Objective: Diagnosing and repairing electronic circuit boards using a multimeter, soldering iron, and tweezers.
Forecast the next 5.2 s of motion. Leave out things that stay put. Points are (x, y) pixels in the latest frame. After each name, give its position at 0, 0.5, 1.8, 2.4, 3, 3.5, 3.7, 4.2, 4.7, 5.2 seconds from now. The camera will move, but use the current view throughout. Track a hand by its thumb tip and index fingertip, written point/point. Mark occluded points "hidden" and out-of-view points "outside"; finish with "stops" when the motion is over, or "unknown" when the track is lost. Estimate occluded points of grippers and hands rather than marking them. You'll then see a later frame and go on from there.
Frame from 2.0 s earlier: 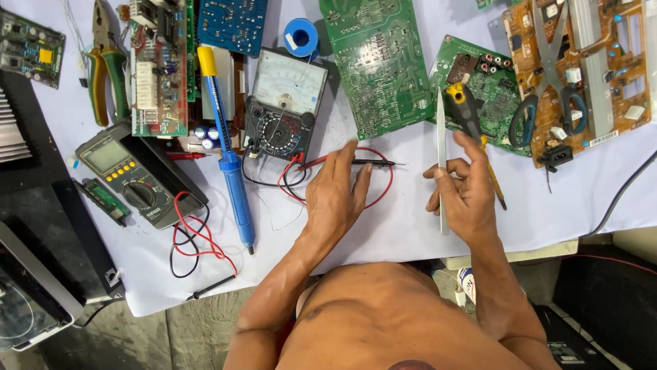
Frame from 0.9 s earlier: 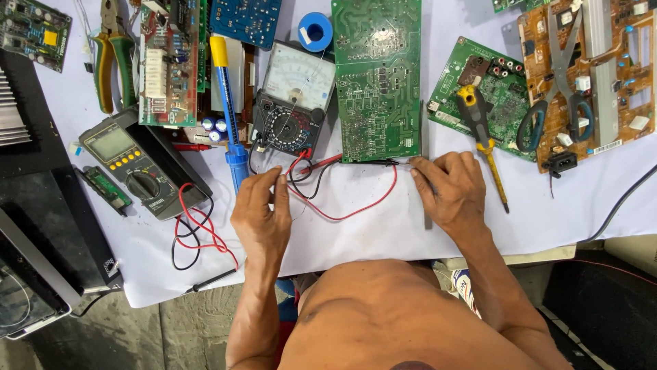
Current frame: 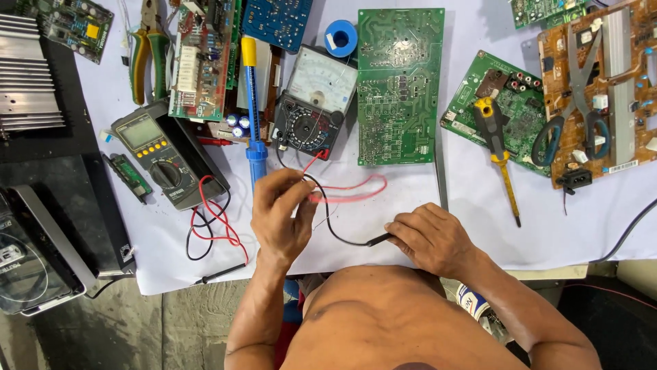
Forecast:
red test probe of the analog multimeter: (306, 191) (294, 208) (359, 146) (362, 144) (361, 145) (359, 146) (359, 147) stops
black test probe of the analog multimeter: (384, 237) (441, 176) (403, 165) (409, 157) (413, 151) (416, 155) (417, 159) (415, 155) stops
left hand: (315, 188)/(312, 184) (295, 220)/(296, 208) (371, 142)/(367, 134) (372, 139)/(371, 129) (373, 139)/(370, 129) (370, 142)/(367, 130) (371, 143)/(367, 131) (370, 145)/(368, 135) stops
right hand: (389, 234)/(387, 225) (437, 160)/(438, 166) (387, 148)/(392, 140) (392, 141)/(396, 132) (392, 138)/(395, 128) (394, 142)/(397, 133) (396, 146)/(397, 137) (396, 141)/(398, 132) (393, 147)/(395, 138) (393, 144)/(393, 135)

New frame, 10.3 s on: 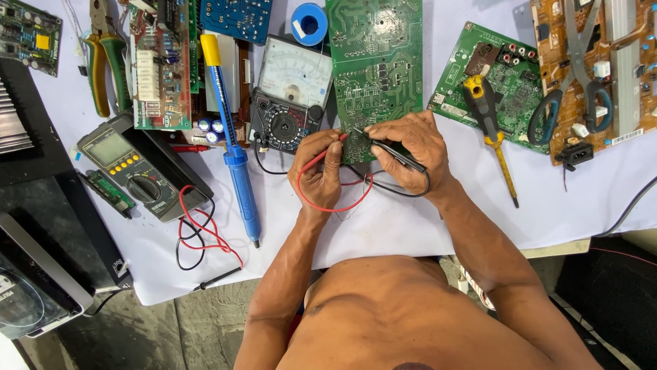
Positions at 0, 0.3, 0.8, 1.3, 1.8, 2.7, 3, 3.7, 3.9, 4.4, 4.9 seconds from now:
black test probe of the analog multimeter: (396, 154) (396, 155) (387, 158) (384, 158) (381, 156) (382, 154) (385, 155) stops
left hand: (337, 143)/(336, 141) (335, 143)/(334, 141) (328, 144)/(328, 138) (329, 143)/(331, 139) (326, 140)/(328, 133) (326, 141)/(328, 133) (328, 141)/(328, 132) (328, 141)/(331, 136) (325, 141)/(328, 137) stops
right hand: (371, 147)/(370, 135) (371, 149)/(369, 139) (363, 150)/(360, 141) (360, 149)/(357, 139) (359, 148)/(355, 136) (358, 145)/(356, 130) (360, 147)/(358, 132) (361, 149)/(358, 138) stops

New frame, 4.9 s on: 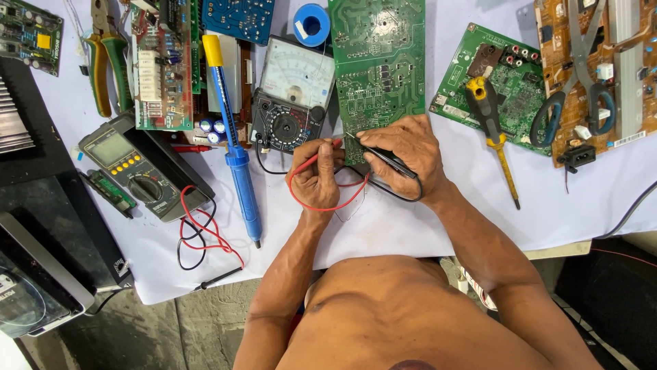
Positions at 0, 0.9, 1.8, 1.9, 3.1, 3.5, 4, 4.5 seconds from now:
black test probe of the analog multimeter: (389, 160) (389, 159) (384, 177) (384, 178) (387, 180) stops
left hand: (325, 146)/(330, 145) (326, 145)/(331, 144) (328, 154)/(331, 153) (328, 154)/(330, 151) (327, 157)/(330, 152) stops
right hand: (364, 153)/(361, 143) (364, 151)/(363, 140) (360, 168)/(357, 158) (360, 168)/(357, 159) (364, 171)/(360, 162) stops

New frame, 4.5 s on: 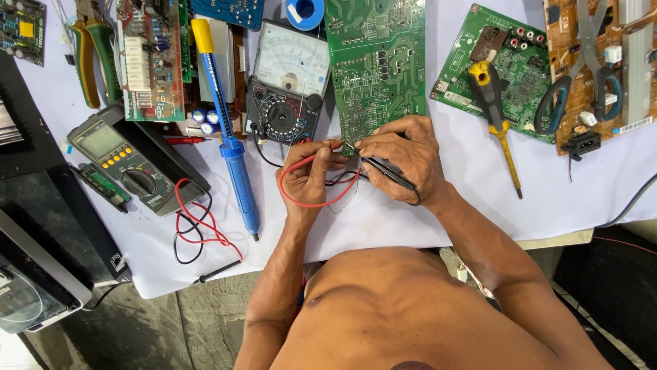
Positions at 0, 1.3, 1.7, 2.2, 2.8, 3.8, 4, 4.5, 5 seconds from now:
red test probe of the analog multimeter: (315, 156) (334, 153) (337, 151) (341, 145) (341, 138) stops
black test probe of the analog multimeter: (387, 172) (399, 168) (399, 166) (396, 153) (398, 149) stops
left hand: (326, 150)/(328, 147) (347, 149)/(344, 142) (350, 147)/(345, 140) (352, 140)/(347, 130) (354, 134)/(347, 122) stops
right hand: (361, 162)/(360, 154) (376, 152)/(374, 147) (376, 148)/(374, 143) (375, 136)/(373, 129) (375, 130)/(375, 125) (376, 131)/(375, 125) (378, 130)/(376, 122) stops

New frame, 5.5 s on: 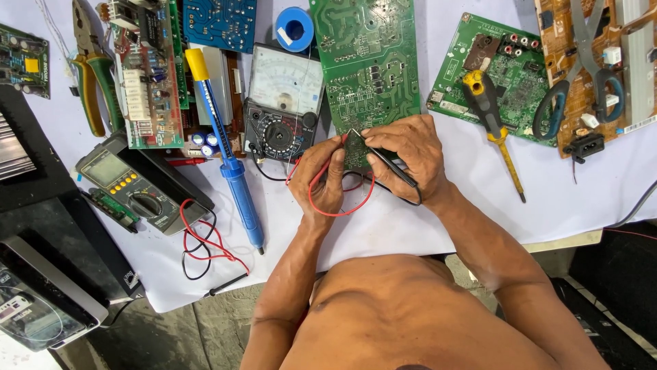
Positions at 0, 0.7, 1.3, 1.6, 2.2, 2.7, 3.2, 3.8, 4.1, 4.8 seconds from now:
left hand: (341, 152)/(339, 143) (336, 152)/(334, 141) (334, 151)/(333, 142) (333, 152)/(333, 146) (337, 153)/(337, 143) (339, 152)/(338, 144) (356, 151)/(349, 140) (350, 141)/(345, 133) stops

